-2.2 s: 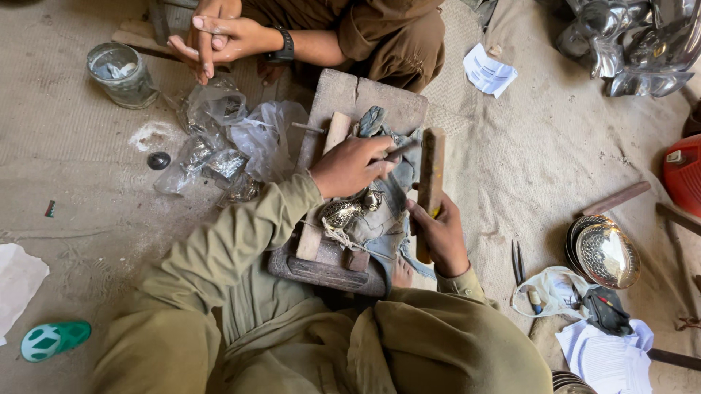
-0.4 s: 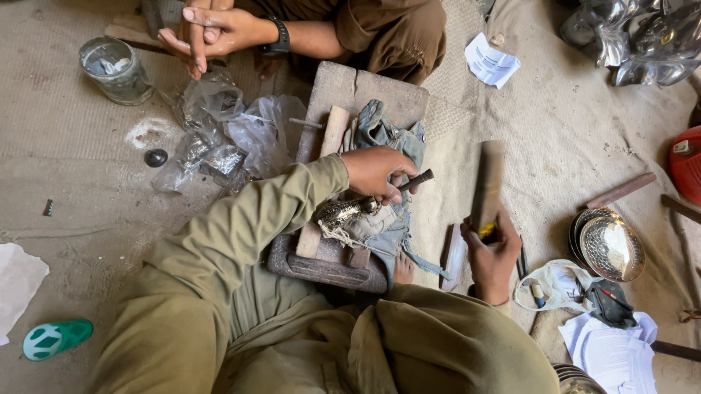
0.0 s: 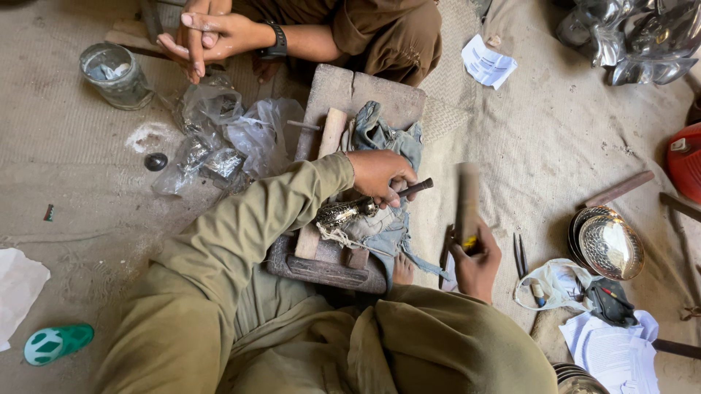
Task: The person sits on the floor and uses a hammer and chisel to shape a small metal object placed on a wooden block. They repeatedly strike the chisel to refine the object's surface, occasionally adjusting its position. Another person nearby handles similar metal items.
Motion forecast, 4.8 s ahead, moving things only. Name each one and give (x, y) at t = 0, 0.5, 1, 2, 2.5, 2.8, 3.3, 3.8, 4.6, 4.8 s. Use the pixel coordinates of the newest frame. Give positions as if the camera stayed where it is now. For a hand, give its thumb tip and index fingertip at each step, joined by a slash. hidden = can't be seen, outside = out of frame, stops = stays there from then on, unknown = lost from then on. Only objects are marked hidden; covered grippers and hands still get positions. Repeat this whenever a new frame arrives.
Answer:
wooden striking stick with yellow handle: (468, 210) (474, 219) (456, 224) (483, 193) (453, 206) (467, 206) (453, 212) (457, 217) (453, 211) (449, 212)
dark metal chisel: (407, 192) (407, 196) (406, 200) (402, 184) (404, 187) (402, 185) (403, 195) (401, 194) (314, 199) (320, 204)
left hand: (396, 206)/(408, 200) (393, 211)/(412, 196) (394, 214)/(412, 197) (393, 204)/(402, 178) (392, 208)/(410, 179) (393, 207)/(410, 179) (393, 214)/(411, 191) (396, 214)/(412, 193) (335, 212)/(322, 193) (352, 240)/(338, 203)
right hand: (449, 242)/(466, 215) (453, 241)/(468, 227) (449, 243)/(462, 218) (463, 222)/(487, 192) (457, 236)/(464, 200) (457, 229)/(476, 201) (455, 233)/(468, 207) (455, 234)/(467, 211) (432, 234)/(447, 215) (430, 236)/(444, 214)

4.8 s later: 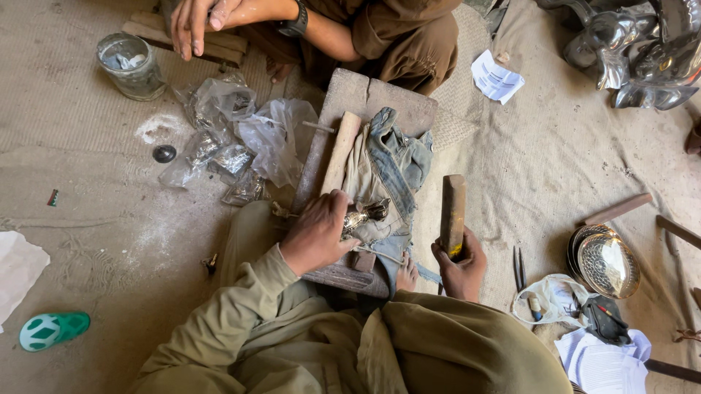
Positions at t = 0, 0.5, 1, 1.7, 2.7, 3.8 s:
wooden striking stick with yellow handle: (452, 219) (453, 211) (421, 182) (383, 211) (429, 198) (421, 178)
dark metal chisel: (328, 204) (332, 188) (334, 190) (340, 161) (338, 183) (336, 171)
small shiny brass figurine: (360, 216) (358, 207) (368, 216) (358, 219) (358, 205) (351, 202)
left hand: (356, 241)/(345, 204) (355, 221)/(341, 183) (348, 205)/(345, 196) (370, 174)/(346, 155) (354, 182)/(355, 168) (350, 184)/(343, 172)
right hand: (432, 241)/(447, 221) (431, 235)/(443, 218) (391, 215)/(390, 186) (376, 246)/(384, 227) (414, 237)/(421, 212) (440, 217)/(435, 177)

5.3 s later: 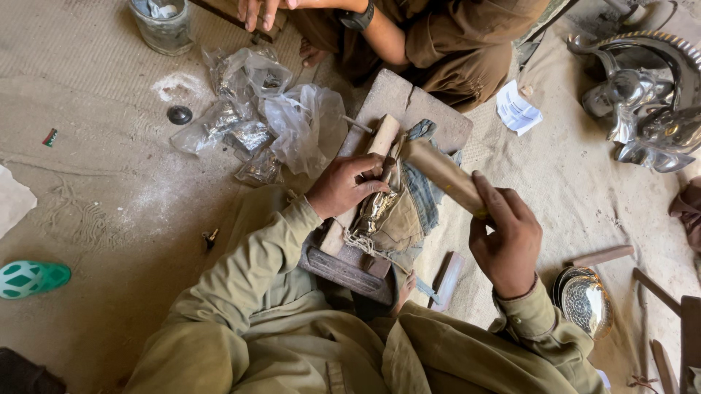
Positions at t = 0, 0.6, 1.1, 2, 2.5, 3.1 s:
wooden striking stick with yellow handle: (447, 180) (442, 181) (455, 169) (439, 176) (442, 167) (451, 163)
right hand: (482, 211)/(479, 172) (483, 211)/(467, 174) (478, 205)/(479, 162) (478, 204)/(465, 170) (475, 201)/(466, 160) (482, 201)/(475, 161)

